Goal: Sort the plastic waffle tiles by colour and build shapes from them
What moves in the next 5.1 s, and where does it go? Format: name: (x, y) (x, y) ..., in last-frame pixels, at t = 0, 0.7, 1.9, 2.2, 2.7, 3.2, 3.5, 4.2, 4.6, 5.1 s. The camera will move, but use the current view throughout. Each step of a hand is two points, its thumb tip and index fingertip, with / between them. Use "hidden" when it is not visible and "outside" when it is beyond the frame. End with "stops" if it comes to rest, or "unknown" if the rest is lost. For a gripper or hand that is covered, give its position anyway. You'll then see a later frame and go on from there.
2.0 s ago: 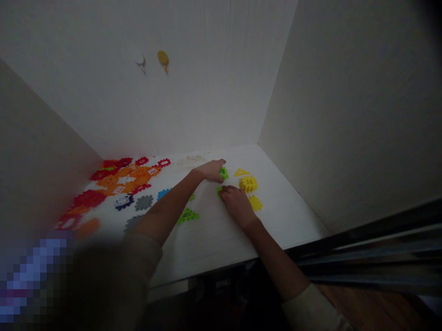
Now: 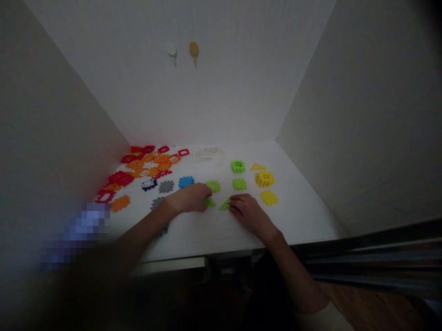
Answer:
green triangle tile: (227, 205) (235, 217) (231, 207) (240, 201) (243, 199) stops
green triangle tile: (209, 202) (222, 208) (229, 209) (240, 203) hidden hidden hidden hidden hidden hidden
left hand: (203, 207)/(210, 201) (218, 213)/(226, 200) (223, 213)/(226, 211) (234, 207)/(234, 208) (236, 182)/(233, 175) (238, 169)/(237, 162) (238, 165)/(236, 158) (238, 169)/(238, 162) (238, 165)/(238, 158) (238, 168)/(240, 159)
right hand: (231, 208)/(228, 206) (238, 221)/(235, 210) (233, 212)/(231, 206) (246, 206)/(243, 205) (254, 208)/(255, 202) stops

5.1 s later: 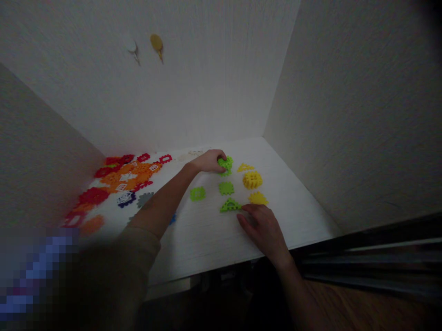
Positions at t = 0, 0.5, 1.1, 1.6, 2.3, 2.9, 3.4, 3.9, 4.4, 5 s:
thin light green square tile: (198, 193) (198, 193) (198, 193) (198, 193) (198, 193) (198, 193) (198, 193) (200, 194) (210, 178) (205, 177)
right hand: (242, 218)/(242, 210) (242, 217)/(242, 210) (242, 218)/(243, 210) (242, 217)/(243, 210) (244, 193)/(245, 182) (236, 175)/(231, 167) (233, 173)/(228, 158) (237, 205)/(235, 194) (233, 215)/(233, 203) (232, 213)/(229, 207)

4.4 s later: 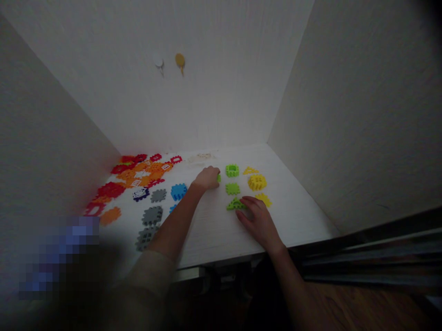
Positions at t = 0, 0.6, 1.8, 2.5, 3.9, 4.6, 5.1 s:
stack of solid blue tiles: (179, 191) (179, 191) (187, 190) (200, 180) (202, 183) (219, 189) (216, 190)
left hand: (216, 184)/(219, 175) (234, 196)/(237, 188) (186, 198)/(194, 183) (203, 188)/(206, 170) (200, 190)/(206, 175) (216, 196)/(221, 186) (209, 190)/(212, 169)
right hand: (240, 212)/(240, 201) (238, 211)/(235, 206) (241, 211)/(236, 206) (242, 208)/(235, 205) (243, 234)/(239, 226) stops

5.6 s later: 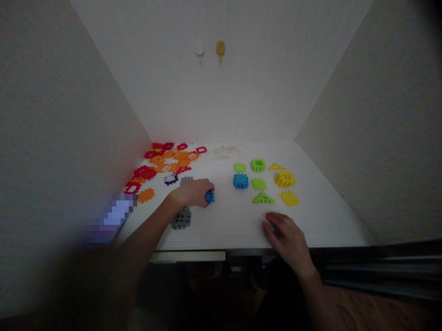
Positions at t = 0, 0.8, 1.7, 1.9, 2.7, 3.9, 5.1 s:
blue window tile: (209, 197) (241, 202) stops
stack of grey window tiles: (181, 219) (181, 219) (181, 219) (179, 221) (188, 219) (215, 205) (215, 205)
stack of solid grey tiles: (183, 199) (183, 199) (183, 199) (180, 200) (193, 199) (215, 184) (215, 184)
solid grey square tile: (186, 181) (186, 181) (186, 181) (186, 181) (186, 181) (185, 183) (216, 180)
left hand: (207, 204)/(215, 193) (241, 209)/(245, 202) (178, 236)/(181, 215) (175, 234)/(179, 216) (185, 230)/(186, 217) (186, 193)/(188, 182) (214, 188)/(220, 175)
right hand: (267, 227)/(266, 219) (266, 214)/(265, 206) (192, 205)/(190, 200) (186, 206)/(184, 199) (198, 206)/(195, 198) (220, 189)/(217, 182) (245, 236)/(242, 227)

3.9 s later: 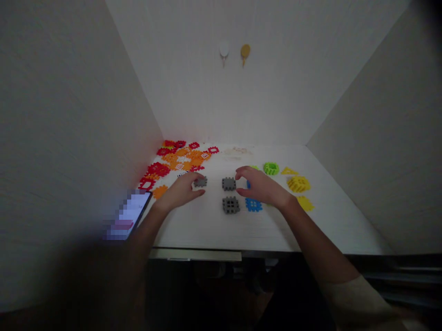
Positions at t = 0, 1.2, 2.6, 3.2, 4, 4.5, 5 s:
solid grey square tile: (200, 182) (230, 180) stops
left hand: (203, 191)/(205, 181) (230, 188)/(235, 176) (222, 187)/(224, 182) (222, 188)/(224, 182) (221, 188)/(223, 177) (221, 187)/(223, 180) (199, 176)/(198, 170)
right hand: (239, 190)/(236, 182) (264, 237)/(260, 229) (237, 188)/(234, 183) (236, 188)/(234, 183) (239, 187)/(238, 185) (237, 187)/(237, 186) (240, 185)/(241, 181)

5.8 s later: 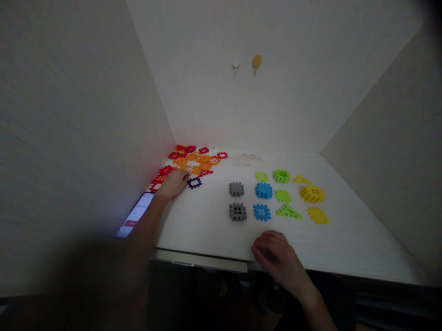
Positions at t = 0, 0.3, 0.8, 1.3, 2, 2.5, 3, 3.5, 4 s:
dark purple frame tile: (194, 183) (194, 183) (195, 182) (200, 189) (205, 191) (211, 181) (232, 171) (236, 175) (237, 175)
left hand: (189, 178)/(190, 180) (182, 181)/(184, 183) (199, 186)/(197, 185) (201, 196)/(204, 187) (207, 198)/(207, 184) (213, 187)/(214, 175) (232, 178)/(235, 168) (236, 180)/(239, 168) (237, 180)/(239, 170)

